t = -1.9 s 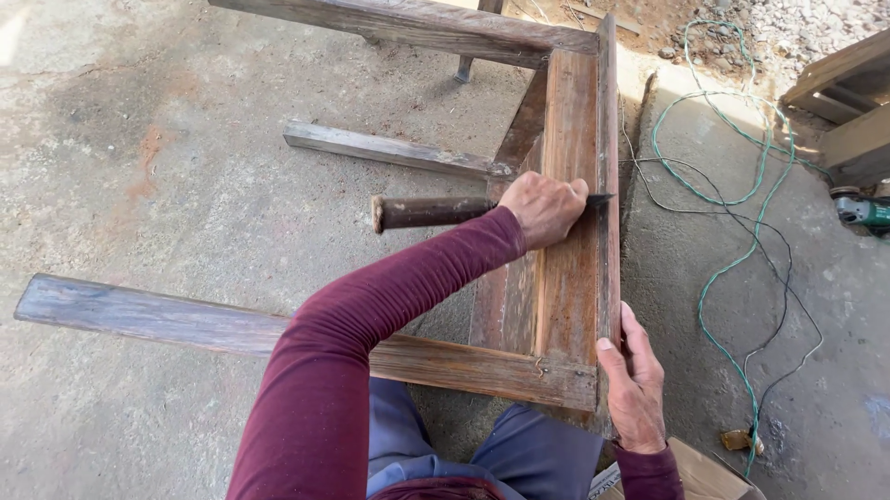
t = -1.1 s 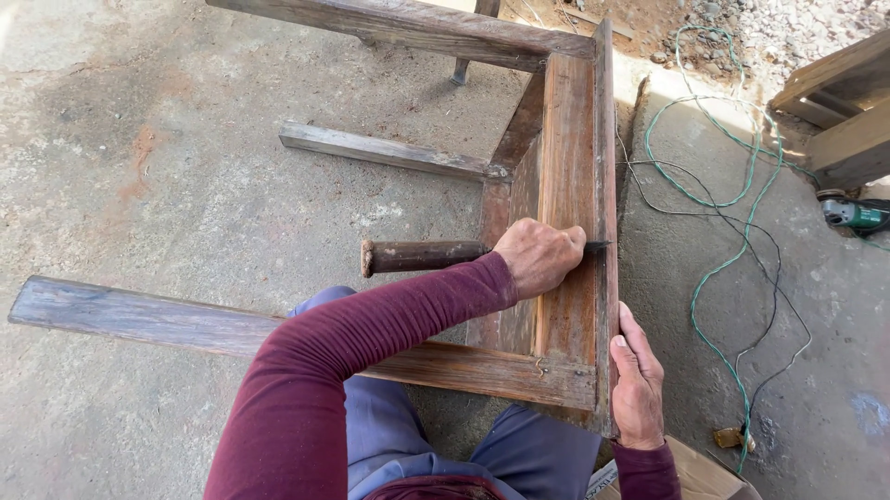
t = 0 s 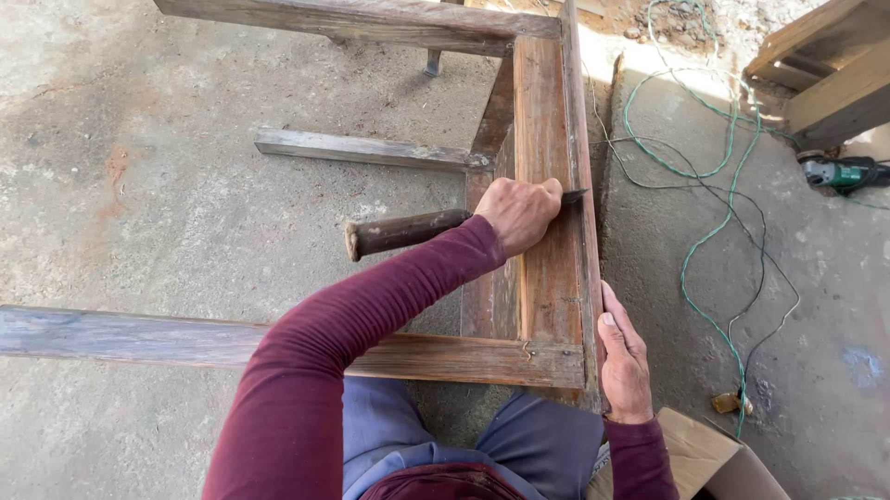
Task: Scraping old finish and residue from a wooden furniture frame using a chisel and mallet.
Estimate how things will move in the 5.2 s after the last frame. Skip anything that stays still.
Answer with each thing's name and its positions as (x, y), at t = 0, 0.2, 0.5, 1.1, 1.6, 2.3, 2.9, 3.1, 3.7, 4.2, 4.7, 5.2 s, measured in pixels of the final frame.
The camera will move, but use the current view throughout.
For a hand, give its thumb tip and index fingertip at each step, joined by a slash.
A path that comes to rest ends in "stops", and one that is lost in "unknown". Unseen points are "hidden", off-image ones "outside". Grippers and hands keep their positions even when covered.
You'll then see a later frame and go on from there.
wooden table frame: (547, 194) (547, 191) (543, 195) (540, 199) (543, 194) (542, 193) (545, 193) (546, 188) (531, 210) stops
wooden-handled scraping blade: (467, 221) (463, 240) (458, 271) (453, 316) (453, 336) (448, 257) (454, 297) (444, 329) (411, 428) (413, 362) (405, 384) (408, 395)
left hand: (541, 200)/(534, 200) (538, 221)/(535, 219) (538, 257)/(531, 256) (535, 325)/(531, 308) (535, 346)/(531, 332) (534, 257)/(526, 252) (543, 291)/(534, 286) (538, 323)/(530, 319) (503, 429)/(497, 420) (484, 373)/(496, 341) (377, 427)/(369, 371) (349, 443)/(375, 367)
right hand: (607, 316)/(599, 286) (605, 318)/(597, 288) (602, 321)/(595, 287) (613, 323)/(595, 287) (608, 323)/(597, 286) (607, 323)/(595, 289) (603, 332)/(590, 292) (600, 335)/(588, 295) (607, 376)/(612, 339) (438, 358)/(467, 295) (427, 331)/(439, 325) (438, 370)/(457, 342)

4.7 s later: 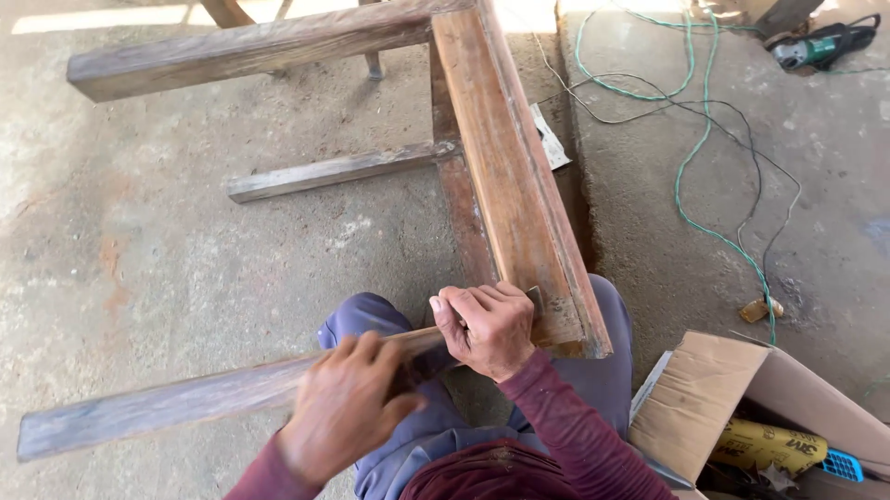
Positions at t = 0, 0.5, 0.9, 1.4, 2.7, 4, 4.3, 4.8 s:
wooden-handled scraping blade: (434, 354) (438, 363) (459, 377) (434, 337) (432, 361) (461, 433) (431, 372) (454, 408)
left hand: (421, 402)/(396, 354) (401, 424)/(400, 349) (420, 437)/(427, 373) (382, 384)/(403, 330) (359, 401)/(406, 357) (413, 441)/(436, 394) (379, 425)/(411, 377) (402, 445)/(434, 398)
right hand: (437, 298)/(447, 289) (457, 330)/(467, 299) (472, 390)/(505, 347) (427, 376)/(442, 314) (407, 392)/(461, 343) (447, 440)/(494, 410) (407, 402)/(468, 350) (426, 439)/(487, 389)

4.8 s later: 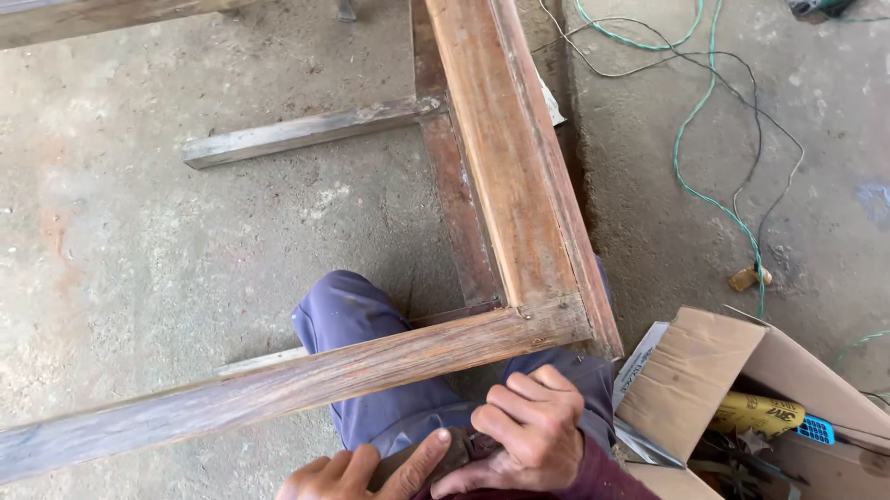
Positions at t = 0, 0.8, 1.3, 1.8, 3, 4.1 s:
wooden-handled scraping blade: (459, 444) (425, 243) (443, 279) (443, 292) (430, 280) (421, 241)
left hand: (404, 478)/(437, 432) (369, 293)/(387, 230) (385, 326)/(407, 264) (388, 347)/(407, 279) (369, 305)/(365, 282) (398, 260)/(394, 237)
right hand: (433, 488)/(496, 430) (408, 289)/(442, 231) (428, 320)/(460, 264) (430, 332)/(460, 276) (404, 324)/(447, 274) (410, 266)/(436, 235)

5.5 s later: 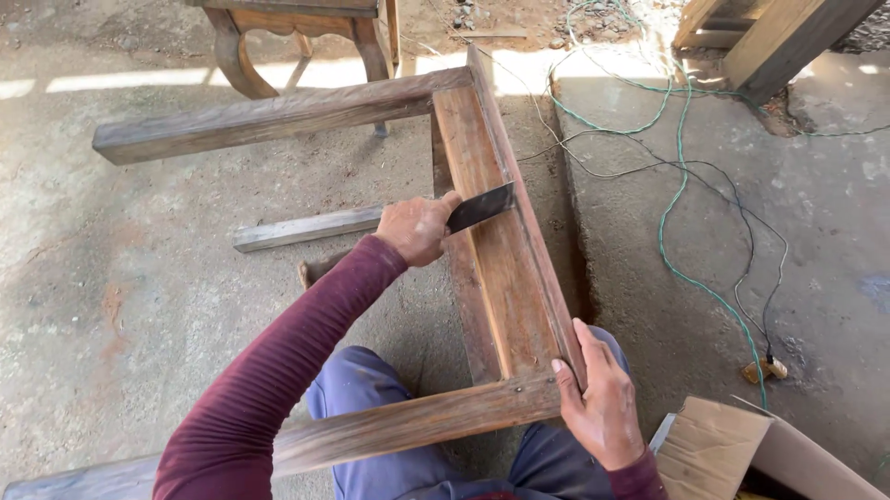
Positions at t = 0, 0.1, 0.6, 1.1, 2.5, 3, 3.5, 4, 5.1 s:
wooden table frame: (494, 233) (493, 232) (503, 214) (515, 209) (525, 204) (518, 207) stops
wooden-handled scraping blade: (410, 233) (412, 232) (405, 182) (422, 148) (424, 152) (429, 214) (432, 243) (431, 181) (420, 237)
left hand: (445, 233)/(454, 207) (445, 231)/(458, 201) (472, 157)/(469, 146) (467, 113)/(462, 120) (475, 119)/(470, 124) (490, 180)/(481, 186) (490, 211)/(481, 204) (477, 140)/(474, 142) (481, 198)/(475, 198)
right hand: (558, 362)/(581, 319) (560, 359)/(580, 317) (575, 342)/(593, 303) (588, 334)/(605, 295) (602, 333)/(617, 294) (591, 336)/(605, 294) (589, 341)/(602, 298) (587, 339)/(599, 297) (585, 346)/(597, 304)

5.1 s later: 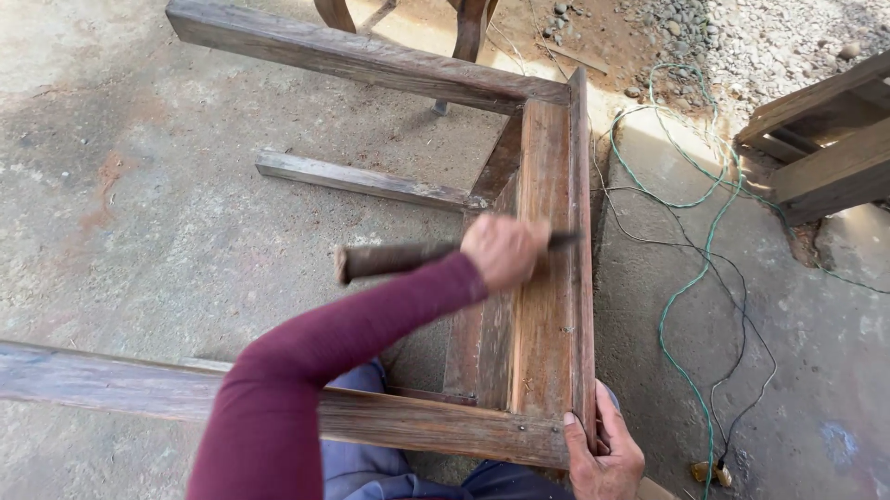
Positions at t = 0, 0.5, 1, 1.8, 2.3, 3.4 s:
wooden table frame: (545, 261) (545, 255) (543, 249) (537, 272) (531, 266) (524, 251)
wooden-handled scraping blade: (459, 253) (477, 201) (463, 272) (446, 376) (343, 370) (339, 346)
left hand: (532, 242)/(524, 240) (537, 185)/(532, 187) (535, 263)/(525, 266) (523, 408)/(516, 394) (419, 367)/(429, 355) (357, 343)/(352, 329)
right hand: (571, 417)/(596, 383) (571, 412)/(594, 376) (568, 412)/(588, 374) (537, 432)/(583, 379) (552, 449)/(574, 407) (553, 180)/(555, 158)

